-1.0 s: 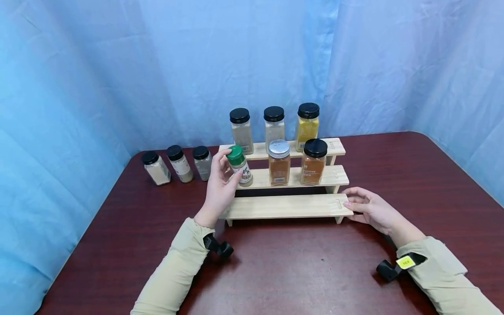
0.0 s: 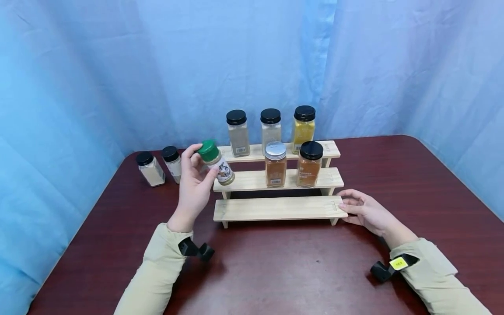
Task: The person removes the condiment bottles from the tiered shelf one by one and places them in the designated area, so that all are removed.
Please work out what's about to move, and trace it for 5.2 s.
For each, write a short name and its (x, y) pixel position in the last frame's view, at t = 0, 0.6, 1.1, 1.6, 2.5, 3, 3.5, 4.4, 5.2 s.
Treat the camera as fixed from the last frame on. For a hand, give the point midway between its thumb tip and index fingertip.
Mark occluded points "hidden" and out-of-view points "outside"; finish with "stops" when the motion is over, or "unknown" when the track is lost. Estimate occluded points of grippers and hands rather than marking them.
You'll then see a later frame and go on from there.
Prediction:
small spice bottle with green cap: (217, 163) (194, 175) (195, 184) stops
left hand: (215, 156) (193, 167) (196, 174) (200, 174) (200, 175) (199, 177) (199, 176) (195, 169) (192, 162)

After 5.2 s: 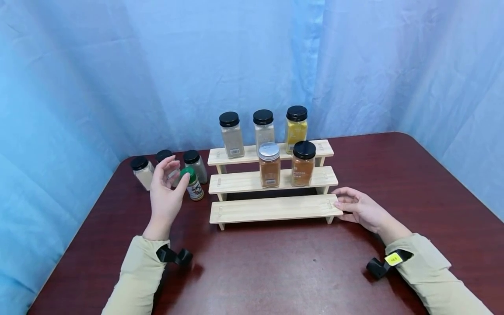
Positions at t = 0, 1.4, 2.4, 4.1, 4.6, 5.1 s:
orange spice jar with silver lid: (269, 166) (269, 166) (269, 166) (270, 167) (265, 170) (253, 173)
left hand: (187, 165) (233, 154) (268, 158) (272, 161) (265, 163) (253, 167)

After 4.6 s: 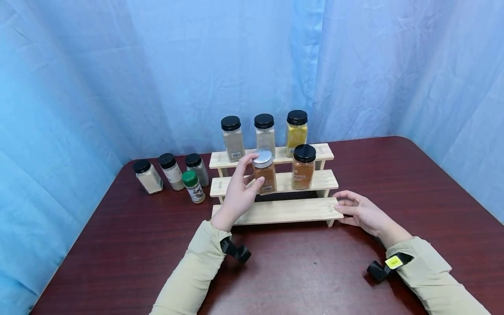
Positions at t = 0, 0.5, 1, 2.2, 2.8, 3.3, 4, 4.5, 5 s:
orange spice jar with silver lid: (265, 173) (254, 176) (247, 180) (196, 191) (166, 192) stops
left hand: (266, 166) (254, 170) (247, 175) (194, 186) (165, 185) stops

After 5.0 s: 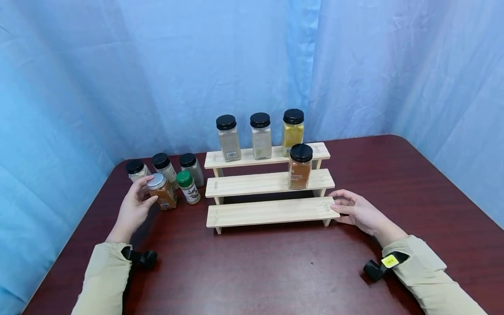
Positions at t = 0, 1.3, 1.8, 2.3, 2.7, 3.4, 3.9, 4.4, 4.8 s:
left hand: (161, 186) (149, 175) (148, 169) (168, 167) (187, 161) (220, 153) (253, 153) (287, 160) (300, 162)

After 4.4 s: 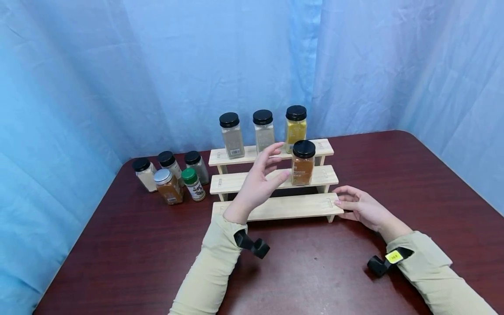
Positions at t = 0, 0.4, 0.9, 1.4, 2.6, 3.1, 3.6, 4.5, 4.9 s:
orange spice jar with black lid: (302, 164) (302, 164) (303, 164) (303, 164) (299, 171) (294, 178) (280, 189) (218, 201) (173, 201)
left hand: (290, 156) (303, 159) (304, 158) (304, 159) (301, 165) (295, 174) (280, 186) (217, 198) (171, 195)

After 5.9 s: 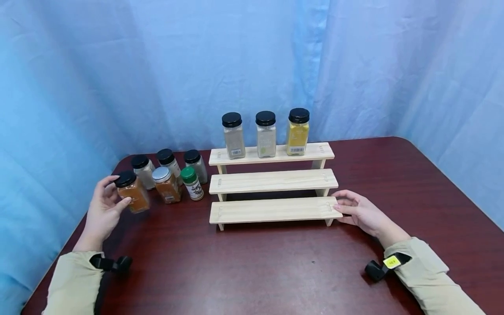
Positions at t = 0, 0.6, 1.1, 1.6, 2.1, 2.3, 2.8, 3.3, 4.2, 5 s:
left hand: (130, 185) (139, 185) (139, 186) (140, 185) (139, 184) (137, 183) (123, 176) (128, 168) (165, 155) (207, 141)

